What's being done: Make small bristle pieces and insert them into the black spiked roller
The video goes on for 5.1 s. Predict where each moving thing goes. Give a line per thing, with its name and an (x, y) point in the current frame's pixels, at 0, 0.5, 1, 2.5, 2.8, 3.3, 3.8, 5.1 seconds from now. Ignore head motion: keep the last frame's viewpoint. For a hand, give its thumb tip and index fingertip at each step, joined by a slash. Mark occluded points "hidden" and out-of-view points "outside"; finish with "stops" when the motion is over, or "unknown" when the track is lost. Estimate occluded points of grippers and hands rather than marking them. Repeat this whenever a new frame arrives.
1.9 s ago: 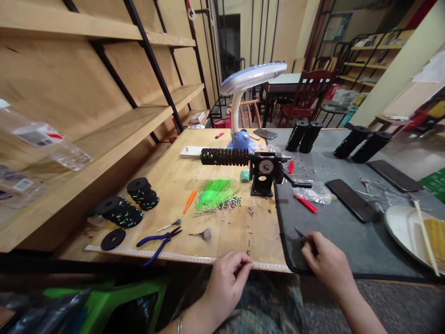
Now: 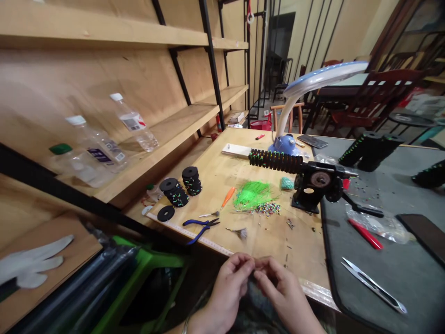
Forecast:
left hand: (255, 261)/(251, 265) (229, 281)/(239, 295) (227, 316)/(241, 286) (227, 289)/(226, 261) (226, 286)/(224, 260) (220, 274)/(225, 252) (216, 270)/(225, 251) (217, 270)/(224, 252)
right hand: (255, 269)/(252, 271) (249, 258)/(249, 269) (241, 254)/(242, 263) (233, 250)/(234, 258) (234, 251)/(234, 259) (241, 257)/(241, 263) (259, 266)/(259, 276) (272, 266)/(271, 278)

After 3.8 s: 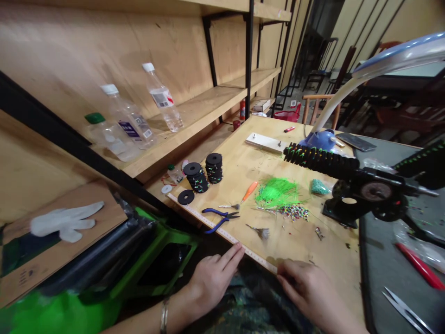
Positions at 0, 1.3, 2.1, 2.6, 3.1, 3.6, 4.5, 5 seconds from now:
right hand: (282, 274)/(280, 285) (297, 278)/(294, 290) (289, 275)/(286, 282) (291, 278)/(290, 288) (291, 276)/(292, 287) (296, 278)/(298, 292) (307, 288)/(305, 292) (310, 293)/(302, 288)

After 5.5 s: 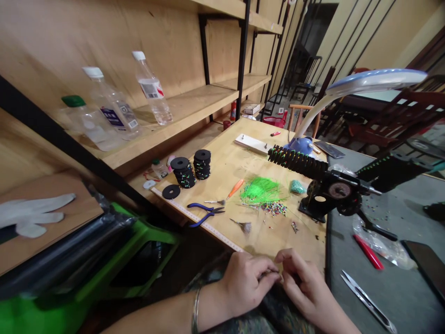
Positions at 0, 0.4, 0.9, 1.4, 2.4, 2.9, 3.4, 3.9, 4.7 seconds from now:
left hand: (276, 275)/(279, 277) (274, 275)/(273, 275) (267, 264)/(269, 267) (276, 271)/(278, 266) (286, 271)/(287, 265) (283, 264)/(279, 268) (285, 261)/(282, 265) (278, 262)/(279, 265) (278, 251)/(280, 258)
right hand: (283, 272)/(277, 267) (285, 270)/(279, 265) (285, 265)/(277, 255) (291, 262)/(280, 255) (290, 256)/(289, 265) (290, 257)/(288, 265) (287, 256)/(286, 264) (285, 257)/(283, 265) (295, 251)/(283, 243)

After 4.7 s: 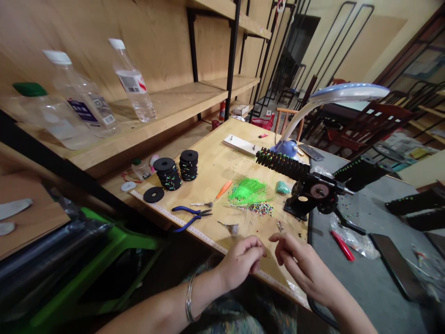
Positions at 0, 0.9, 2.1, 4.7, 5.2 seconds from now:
black winder crank handle: (347, 224) (347, 224) (347, 224) (352, 207) (341, 195)
left hand: (264, 251)/(266, 258) (277, 255)/(280, 256) (277, 256)/(279, 260) (287, 237)/(282, 242) (294, 200)/(292, 209)
right hand: (280, 250)/(268, 243) (284, 252)/(274, 246) (286, 246)/(284, 250) (361, 211)/(351, 205) (346, 197)/(336, 193)

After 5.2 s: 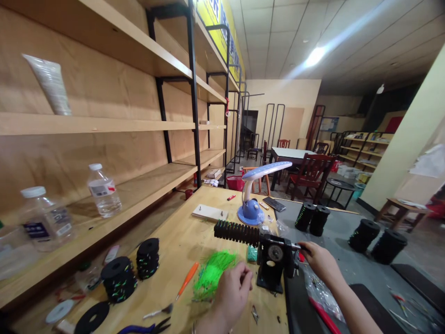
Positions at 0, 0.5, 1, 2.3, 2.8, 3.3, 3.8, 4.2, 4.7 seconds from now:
black winder crank handle: (298, 248) (299, 261) (300, 257) (301, 259) (299, 260) (300, 272) (300, 284) (303, 289) (304, 289)
left hand: (251, 271)/(252, 283) (253, 247)/(255, 255) (256, 251)/(254, 253) (250, 297)/(248, 304) (250, 295)/(250, 303) (250, 279)/(248, 288) (256, 257)/(256, 267) (254, 245)/(254, 256) (252, 247)/(255, 257)
right hand: (302, 248)/(296, 245) (300, 262)/(294, 254) (271, 285)/(268, 272) (314, 272)/(306, 259) (306, 264)/(299, 258) (310, 279)/(300, 272) (314, 292)/(303, 284) (317, 298)/(308, 289) (317, 298)/(309, 290)

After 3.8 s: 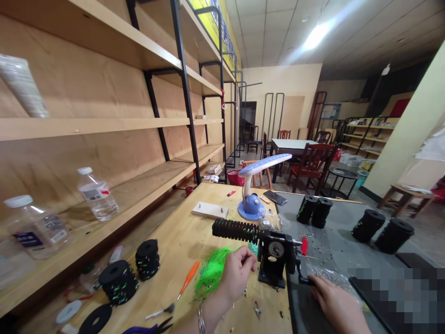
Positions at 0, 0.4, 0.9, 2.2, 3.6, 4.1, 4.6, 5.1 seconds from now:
black winder crank handle: (303, 278) (306, 284) (307, 285) (313, 277) hidden (316, 275) stops
left hand: (256, 256)/(256, 266) (254, 243)/(254, 254) (252, 245)/(255, 255) (251, 244)/(253, 254) (251, 248)/(253, 258) (250, 251)/(253, 259) (249, 245)/(253, 253) (257, 231)/(263, 228)
right hand: (318, 286)/(306, 278) (320, 292)/(311, 283) (320, 292)/(312, 284) (326, 285)/(317, 275) (251, 216)/(252, 217) (255, 219)/(258, 229) (255, 235)/(256, 244) (256, 239)/(254, 243)

